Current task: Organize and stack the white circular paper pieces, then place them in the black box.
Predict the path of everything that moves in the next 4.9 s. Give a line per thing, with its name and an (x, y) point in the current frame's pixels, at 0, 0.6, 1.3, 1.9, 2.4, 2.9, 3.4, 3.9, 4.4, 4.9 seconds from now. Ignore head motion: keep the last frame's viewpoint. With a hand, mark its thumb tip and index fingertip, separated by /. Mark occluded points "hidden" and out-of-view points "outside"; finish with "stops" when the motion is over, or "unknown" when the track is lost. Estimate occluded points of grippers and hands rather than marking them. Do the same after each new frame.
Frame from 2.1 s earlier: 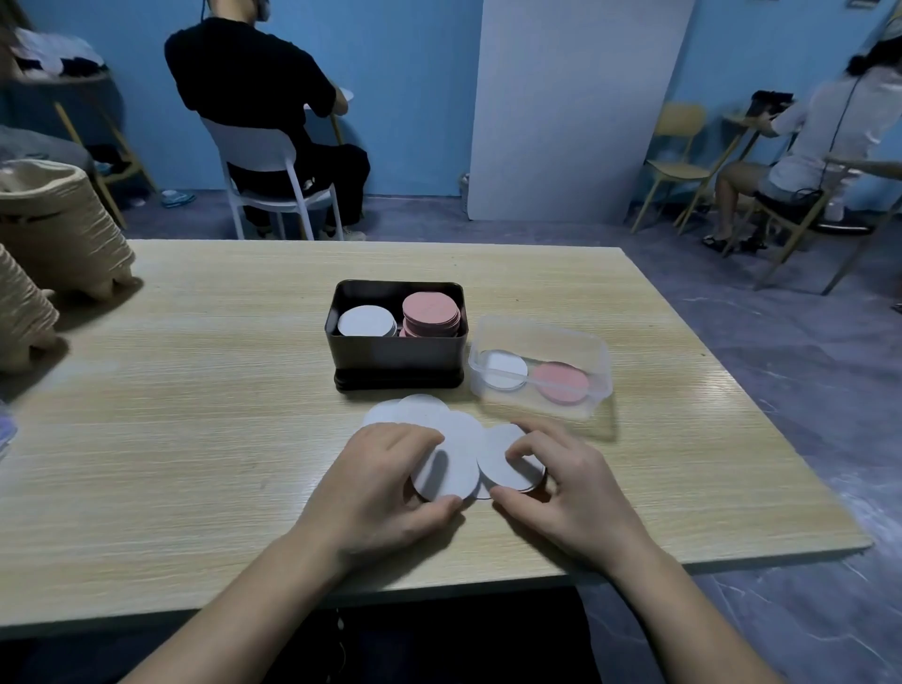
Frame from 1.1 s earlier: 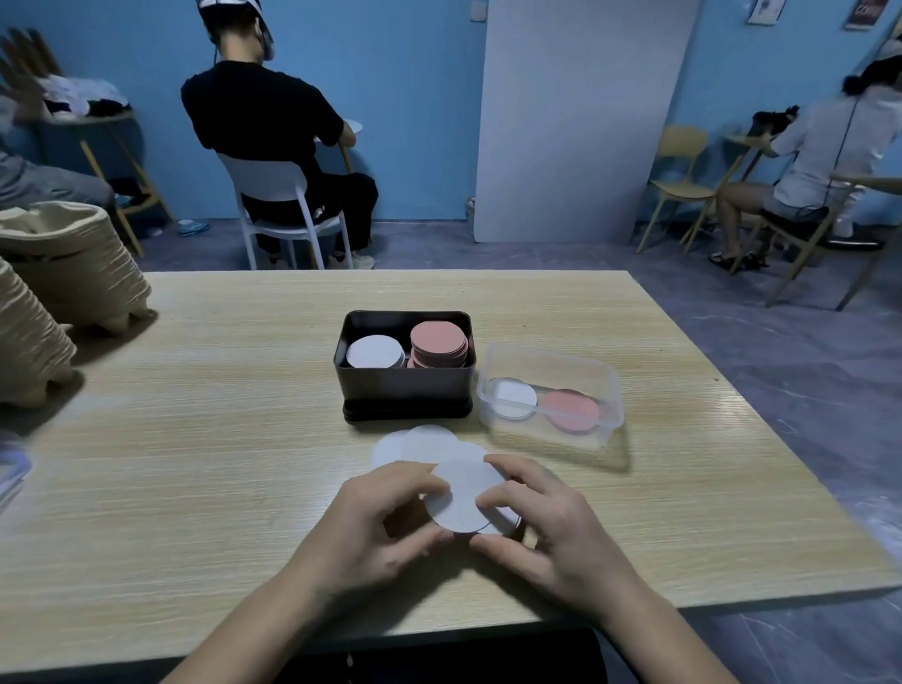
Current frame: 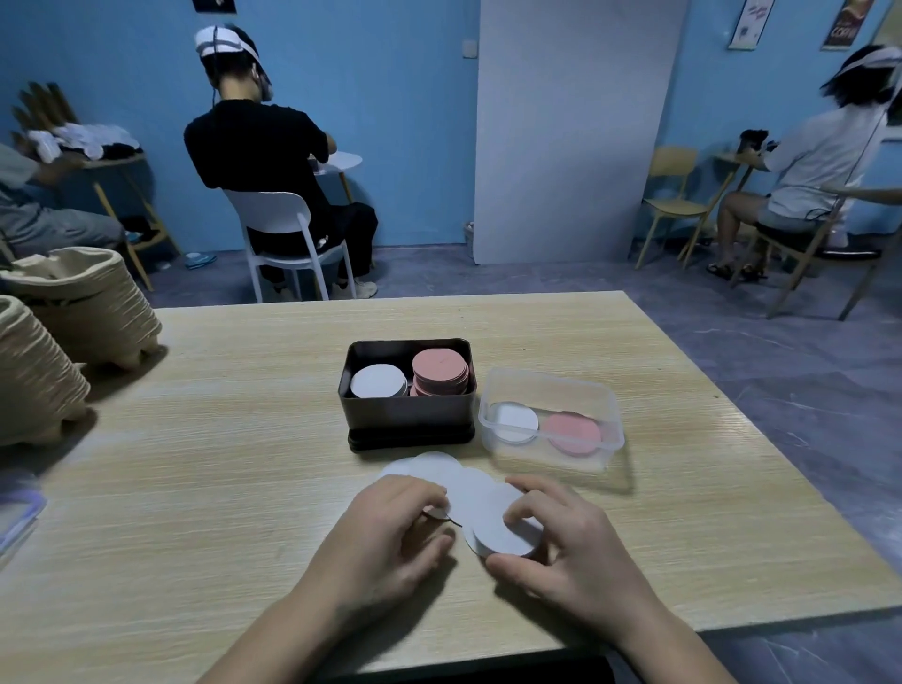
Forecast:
stack of white paper circles: (506, 520) (527, 508) (483, 518) (487, 520) (452, 503) (410, 392) (377, 362) (372, 373) stops
stack of white paper circles: (430, 472) (430, 472) (430, 472) (430, 472) (430, 472) (430, 472) (430, 472) (430, 472) (430, 472) (445, 491)
left hand: (450, 536)/(448, 507) (479, 540)/(462, 475) (470, 544)/(452, 492) (463, 548)/(468, 490) (432, 532)/(433, 468) (362, 432)/(361, 399) (352, 438)/(350, 390) (348, 437)/(348, 387) (400, 462)/(403, 450) (449, 523)/(452, 467)
right hand: (492, 563)/(516, 532) (512, 553)/(536, 524) (473, 556)/(477, 517) (472, 562)/(498, 528) (442, 545)/(463, 510) (405, 426)/(420, 396) (370, 380)/(382, 363) (364, 395)/(381, 376) (452, 418)/(454, 416) (502, 565)/(506, 516)

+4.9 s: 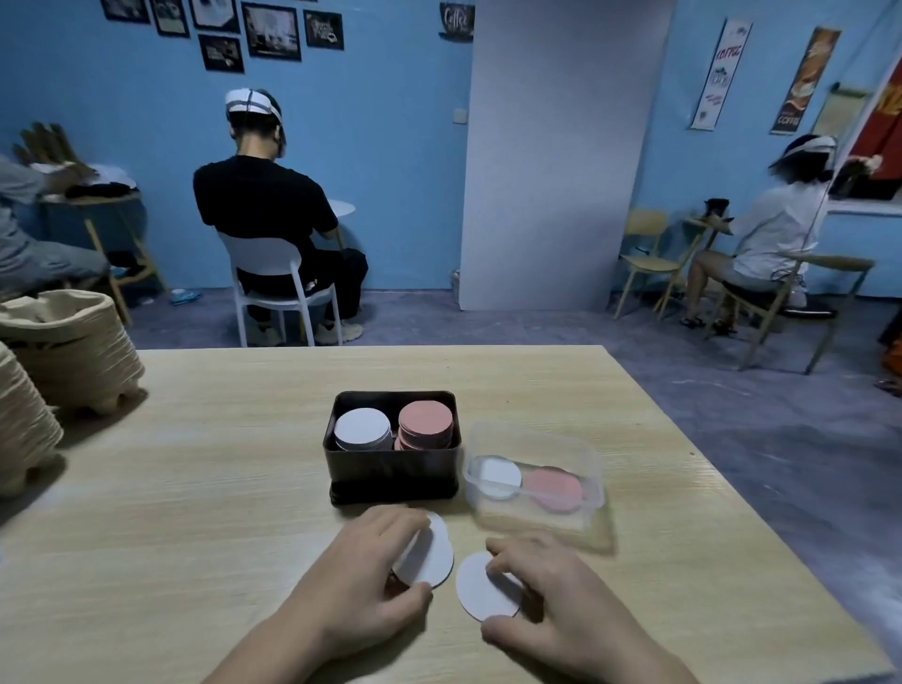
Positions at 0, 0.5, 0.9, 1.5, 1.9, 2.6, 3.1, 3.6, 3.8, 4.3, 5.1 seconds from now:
stack of white paper circles: (427, 551) (441, 561) (429, 562) (432, 558) (446, 538) (431, 538) (421, 547) (421, 560) (420, 561) (426, 554) (418, 541)
left hand: (431, 587)/(435, 525) (436, 606)/(431, 532) (440, 612)/(431, 534) (429, 596)/(421, 534) (431, 575)/(421, 520) (415, 585)/(406, 536) (417, 592)/(409, 521) (416, 598)/(411, 528) (416, 594)/(414, 526) (394, 571)/(385, 517) (383, 569)/(375, 522)
right hand: (484, 632)/(488, 579) (454, 609)/(462, 541) (430, 597)/(440, 538) (429, 595)/(445, 559) (444, 581)/(473, 558) (438, 579)/(446, 523) (423, 581)/(442, 564) (421, 599)/(432, 563) (418, 600)/(422, 556) (420, 593)/(431, 543) (422, 582)/(433, 530)

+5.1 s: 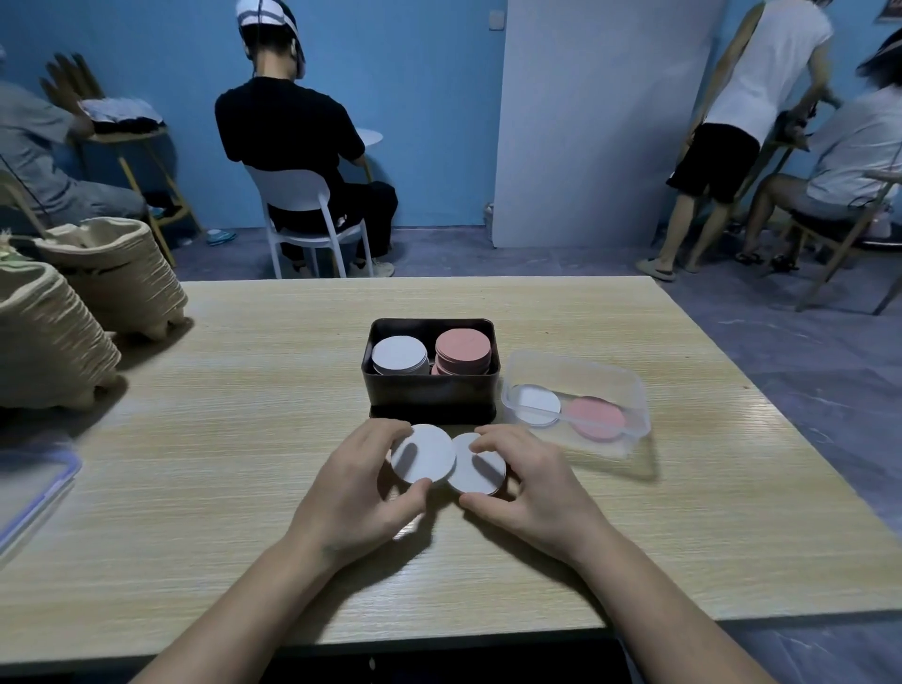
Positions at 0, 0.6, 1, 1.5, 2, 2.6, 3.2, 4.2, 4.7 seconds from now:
stack of white paper circles: (458, 460) (459, 464) (464, 470) (465, 480) (466, 467) (457, 467) (464, 463) (469, 464) (448, 448)
left hand: (423, 484)/(415, 441) (437, 489)/(434, 449) (442, 495)/(442, 468) (444, 505)/(431, 487) (438, 480)/(427, 422) (441, 485)/(426, 439) (441, 493)/(438, 452) (447, 481)/(450, 468) (423, 475)/(423, 452)
right hand: (462, 497)/(472, 451) (461, 494)/(478, 478) (459, 508)/(479, 483) (457, 520)/(473, 487) (462, 503)/(482, 479) (456, 502)/(463, 454) (459, 497)/(476, 469) (455, 503)/(474, 468) (439, 480)/(458, 452)

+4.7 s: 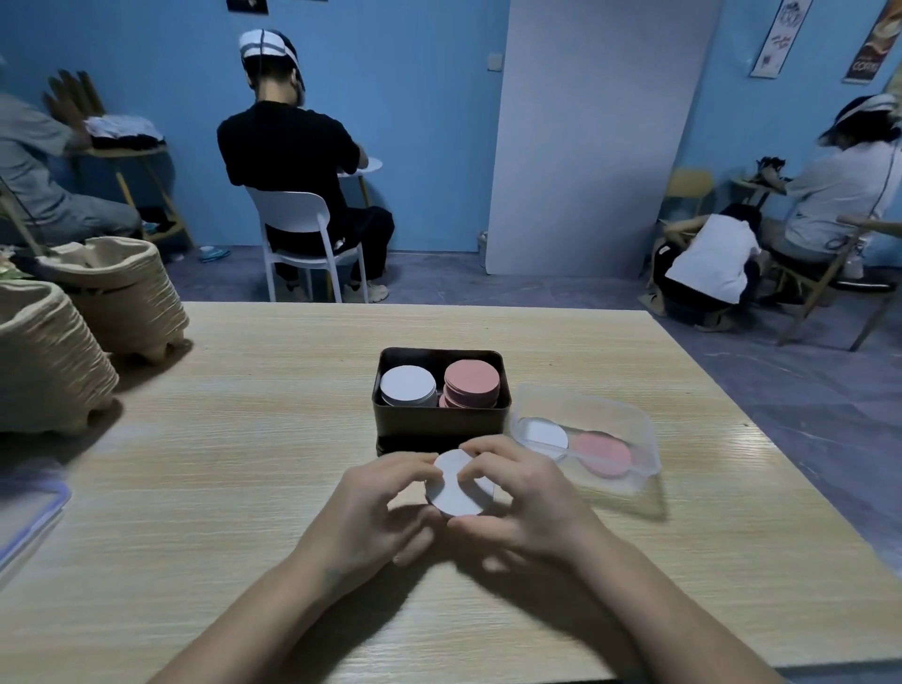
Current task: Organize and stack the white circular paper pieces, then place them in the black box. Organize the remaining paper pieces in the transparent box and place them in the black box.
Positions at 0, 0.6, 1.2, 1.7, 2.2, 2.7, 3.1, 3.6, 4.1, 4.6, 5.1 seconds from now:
stack of white paper circles: (459, 484) (425, 367) (406, 379) (408, 379) (408, 379) (408, 379) (408, 379) (408, 379) (408, 379) hidden hidden
white paper circle: (544, 440) (544, 440) (544, 440) (544, 440) (544, 440) (537, 441) (543, 425) (543, 397) (462, 349) (406, 375) (404, 378)
left hand: (435, 512)/(437, 488) (388, 441)/(390, 406) (391, 439)/(391, 407) (488, 451)/(494, 435) (512, 473)/(531, 445) (506, 467)/(526, 437) (503, 482)/(524, 447) (496, 482)/(515, 442) (435, 474)/(450, 435) (420, 475)/(431, 433) (461, 479)/(469, 446)
right hand: (453, 518)/(471, 488) (413, 382)/(425, 358) (405, 380)/(419, 366) (568, 433)/(562, 423) (559, 449)/(531, 411) (550, 460)/(523, 424) (557, 442)/(536, 403) (555, 420)/(545, 374) (462, 368)/(466, 326) (404, 394)/(407, 353) (485, 360)/(483, 361)

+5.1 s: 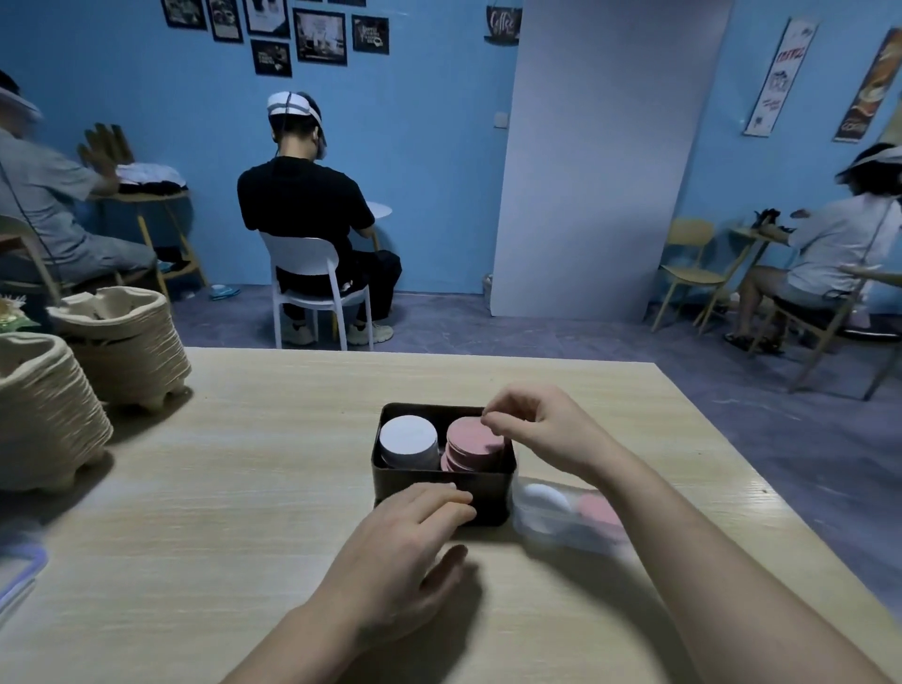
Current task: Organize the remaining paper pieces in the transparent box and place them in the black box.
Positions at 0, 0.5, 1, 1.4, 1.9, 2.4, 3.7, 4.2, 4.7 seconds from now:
white paper circle: (544, 506) (544, 506) (545, 497) (539, 439) (430, 421) (408, 433) stops
pink paper circle: (600, 512) (600, 512) (600, 512) (600, 512) hidden hidden (607, 505) (585, 461) (504, 411)
left hand: (464, 554)/(472, 517) (520, 581)/(540, 517) (504, 576)/(527, 513) (480, 564)/(496, 514) (411, 548)/(420, 485) (410, 559)/(422, 487) (440, 540)/(452, 485) (440, 542)/(454, 486) (423, 547)/(436, 487)
right hand: (491, 422)/(489, 422) (568, 513)/(543, 486) (571, 511)/(543, 475) (557, 463)/(548, 426) (433, 437)/(439, 406) (415, 442)/(425, 419) (619, 514)/(586, 500) (597, 468)/(573, 447) (504, 431)/(505, 390)

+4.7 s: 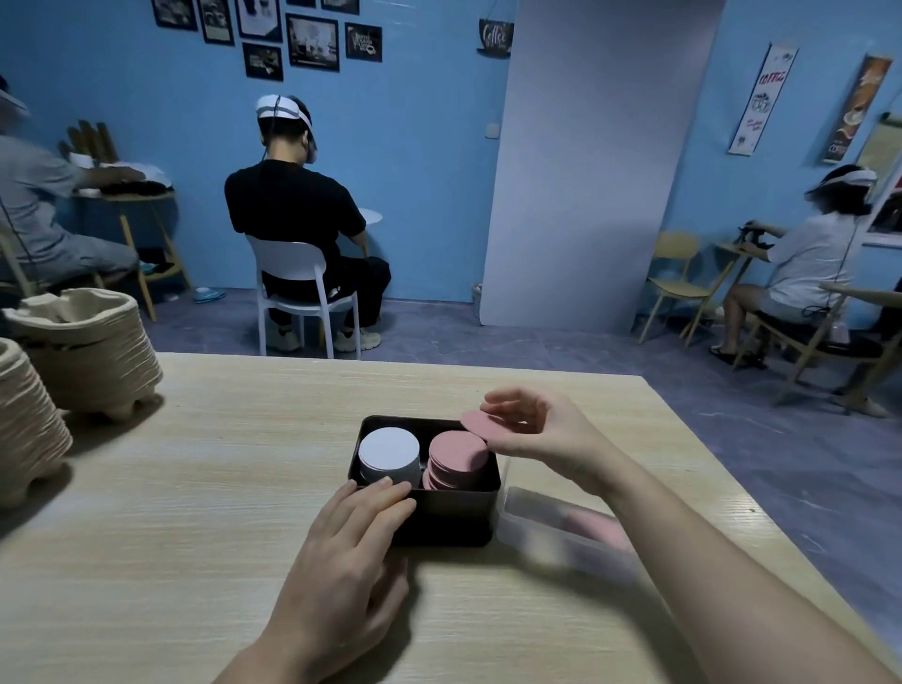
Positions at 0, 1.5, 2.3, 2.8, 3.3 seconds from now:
pink paper circle: (488, 426) (459, 451) (459, 451) (459, 451) hidden
pink paper circle: (598, 529) (593, 526) (559, 470) (465, 412) (451, 443)
right hand: (487, 447)/(490, 404) (613, 518)/(586, 526) (568, 488)/(550, 448) (472, 431)/(470, 408) (451, 464)/(451, 427)

